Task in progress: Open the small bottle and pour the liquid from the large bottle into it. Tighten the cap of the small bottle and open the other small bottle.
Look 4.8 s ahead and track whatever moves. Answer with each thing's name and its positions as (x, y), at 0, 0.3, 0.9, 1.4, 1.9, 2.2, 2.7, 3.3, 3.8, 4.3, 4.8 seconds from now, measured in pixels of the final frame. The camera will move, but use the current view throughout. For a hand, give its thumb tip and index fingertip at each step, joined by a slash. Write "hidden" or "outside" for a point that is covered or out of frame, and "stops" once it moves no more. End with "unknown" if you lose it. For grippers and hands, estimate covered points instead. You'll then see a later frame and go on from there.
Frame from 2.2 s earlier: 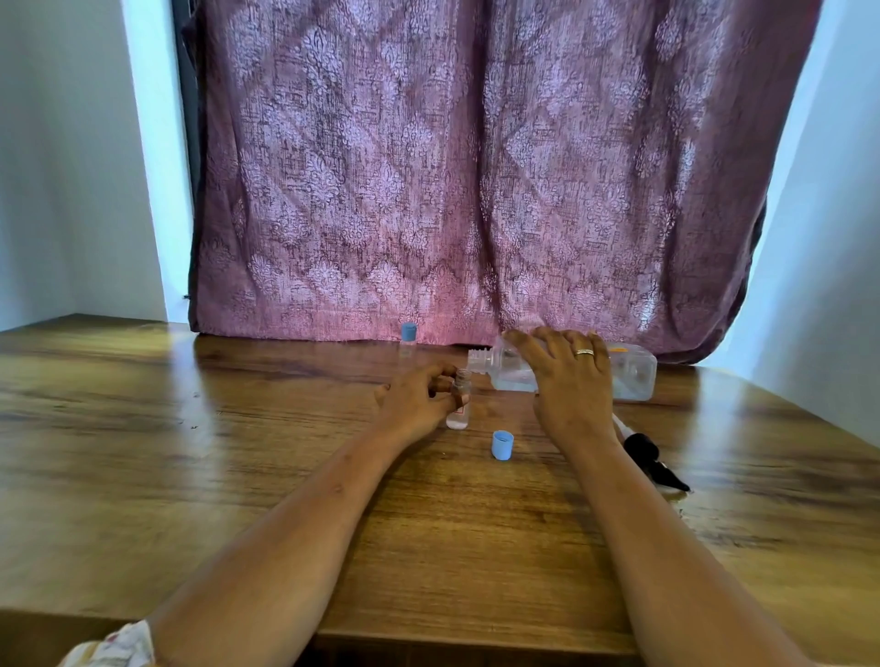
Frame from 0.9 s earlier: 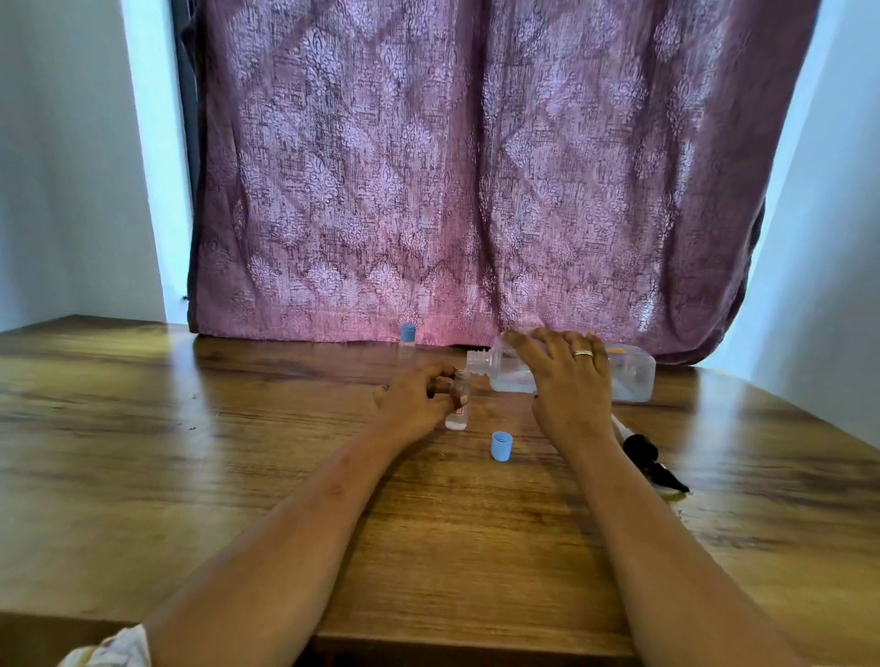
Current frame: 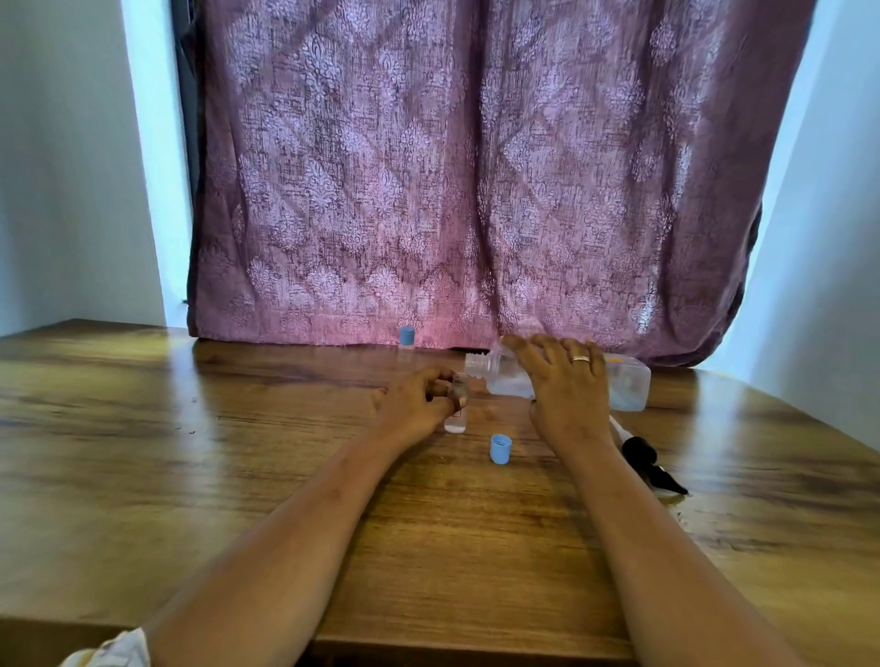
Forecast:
large clear labeled bottle: (562, 377) (560, 377) (543, 371) (560, 370) (563, 363) stops
small blue cap: (500, 448) (500, 448) (500, 448) (500, 448) (494, 442) (489, 422) (489, 361) (470, 374) stops
left hand: (465, 396)/(457, 374) (466, 398)/(457, 375) (467, 392)/(454, 369) (461, 395)/(453, 367) (463, 396)/(457, 371) (470, 400)/(462, 379) (473, 405)/(467, 382) (470, 408)/(467, 381) (464, 414)/(466, 382) (472, 414)/(469, 386) (483, 415)/(480, 387)
right hand: (555, 394)/(513, 339) (550, 392)/(518, 327) (514, 364)/(580, 302) (530, 356)/(611, 306) (455, 453)/(475, 433) (478, 432)/(466, 420) (489, 361)/(494, 351) (471, 380)/(465, 358) (443, 399)/(471, 349) (447, 388)/(488, 346) (468, 387)/(491, 355)

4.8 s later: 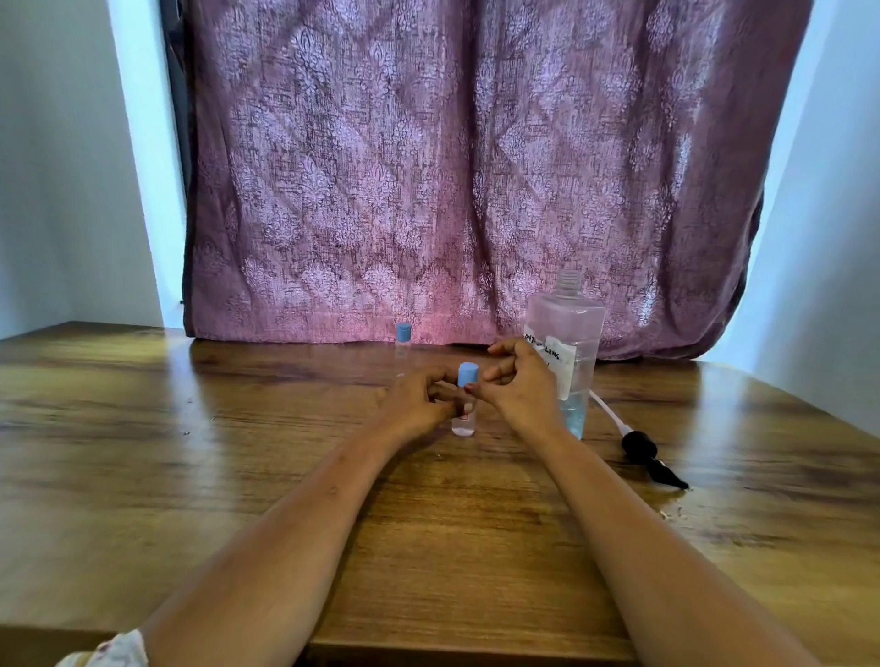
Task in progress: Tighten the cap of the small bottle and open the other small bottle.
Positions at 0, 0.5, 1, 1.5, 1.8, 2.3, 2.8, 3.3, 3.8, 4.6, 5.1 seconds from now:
small clear bottle: (465, 411) (467, 412) (468, 412) (467, 413) (458, 413) (467, 384) (461, 367) hidden hidden hidden hidden
small blue cap: (467, 374) (472, 374) (470, 376) (472, 374) (461, 377) (470, 353) (462, 339) stops
small clear bottle: (403, 359) (403, 359) (403, 359) (403, 359) (403, 359) (403, 359) (403, 359) (403, 359) (403, 368) (451, 408) (450, 409)
small blue cap: (403, 333) (403, 333) (403, 333) (403, 333) (403, 333) (403, 333) (403, 333) (403, 333) (403, 339) (455, 372) (451, 372)
left hand: (480, 412)/(476, 383) (473, 413)/(471, 386) (478, 409)/(479, 390) (482, 409)/(479, 401) (468, 429)/(464, 399) (399, 387)/(408, 361) (387, 375)/(389, 348) (384, 375)/(385, 353) (405, 377)/(390, 345) (454, 404)/(461, 381) (450, 403)/(454, 379)
right hand: (464, 383)/(487, 350) (461, 392)/(474, 361) (457, 380)/(471, 343) (461, 377)/(491, 354) (450, 405)/(463, 361) (456, 378)/(468, 357) (457, 359)/(469, 346) (398, 330)/(398, 298) (398, 342)/(397, 332) (453, 371)/(441, 360) (440, 364)/(449, 365)

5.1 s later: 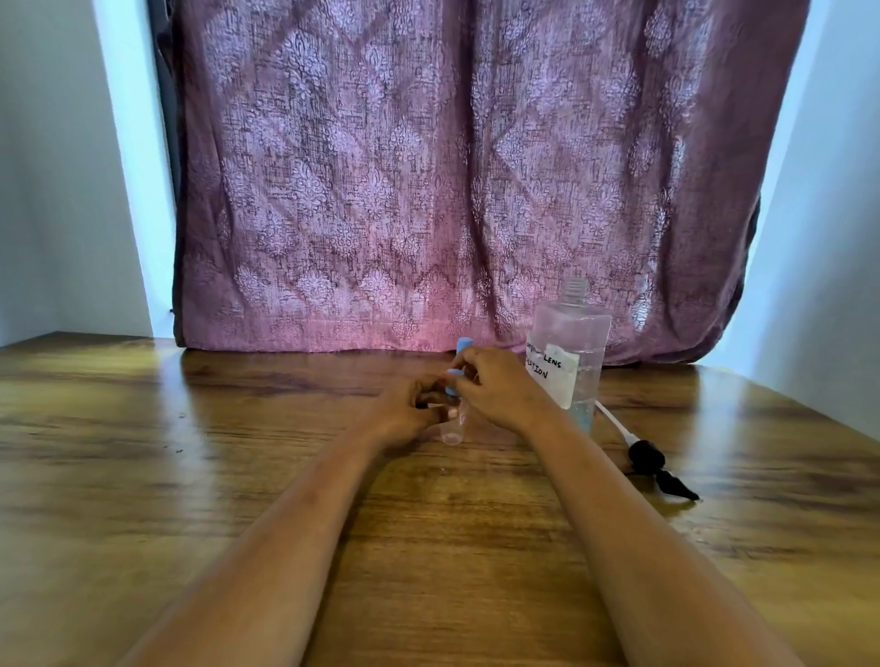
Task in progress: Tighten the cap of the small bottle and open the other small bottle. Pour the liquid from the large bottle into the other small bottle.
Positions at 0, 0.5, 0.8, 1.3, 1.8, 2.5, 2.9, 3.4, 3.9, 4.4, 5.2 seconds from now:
large clear labeled bottle: (568, 358) (568, 358) (568, 358) (568, 358) (568, 358) (568, 358) (564, 369) (539, 364) (523, 368) (530, 379) (536, 379)
small clear bottle: (452, 419) (454, 416) (453, 416) (454, 419) (434, 408) (441, 412) (447, 413) (443, 409) stops
small blue cap: (454, 382) (457, 377) (456, 379) (458, 372) (469, 393) (474, 421) stops
left hand: (453, 414)/(457, 389) (453, 414)/(459, 391) (450, 417)/(461, 393) (448, 414)/(454, 391) (437, 405)/(437, 380) (442, 415)/(443, 392) (449, 418)/(453, 394) (449, 405)/(444, 381) stops
right hand: (443, 374)/(451, 375) (442, 385)/(441, 355) (460, 389)/(460, 361) (448, 382)/(444, 365) (464, 401)/(465, 390) (479, 363)/(470, 352) (540, 309)/(591, 271) (505, 364)/(567, 324) (498, 393)/(521, 322) (524, 392)/(515, 330) (539, 388)/(506, 333)

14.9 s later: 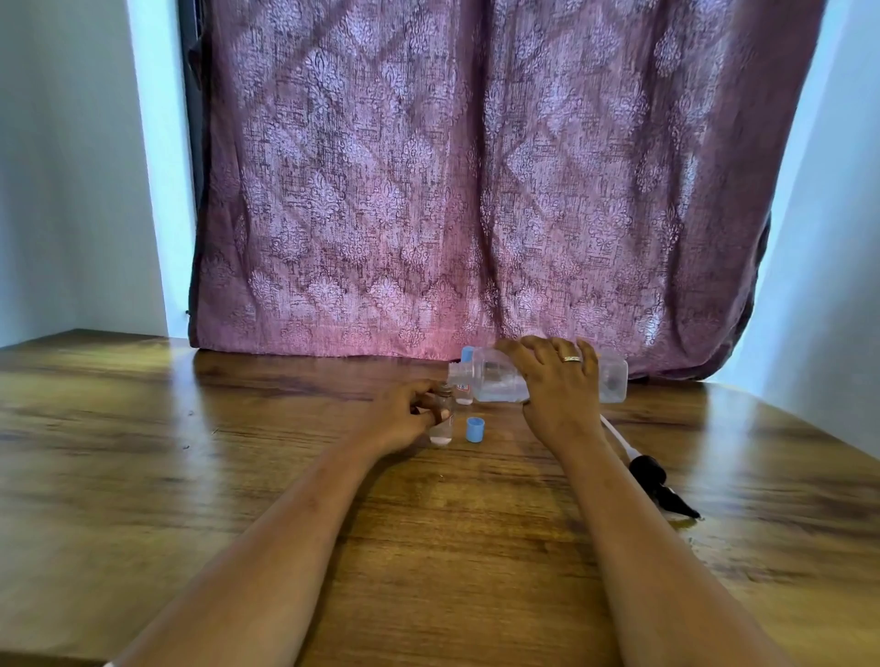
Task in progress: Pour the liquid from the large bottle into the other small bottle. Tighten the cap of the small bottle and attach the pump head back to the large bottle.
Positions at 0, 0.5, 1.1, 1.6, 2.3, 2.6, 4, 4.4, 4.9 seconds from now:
small blue cap: (474, 429) (474, 429) (474, 429) (474, 429) (470, 400) (465, 370) (443, 383) (447, 381) (452, 380)
right hand: (547, 395)/(504, 346) (509, 375)/(553, 316) (516, 364)/(582, 320) (480, 384)/(477, 375) (460, 404)/(467, 386) (456, 375)/(468, 361) (447, 385)/(427, 363) (434, 382)/(452, 353) (444, 383)/(448, 358)

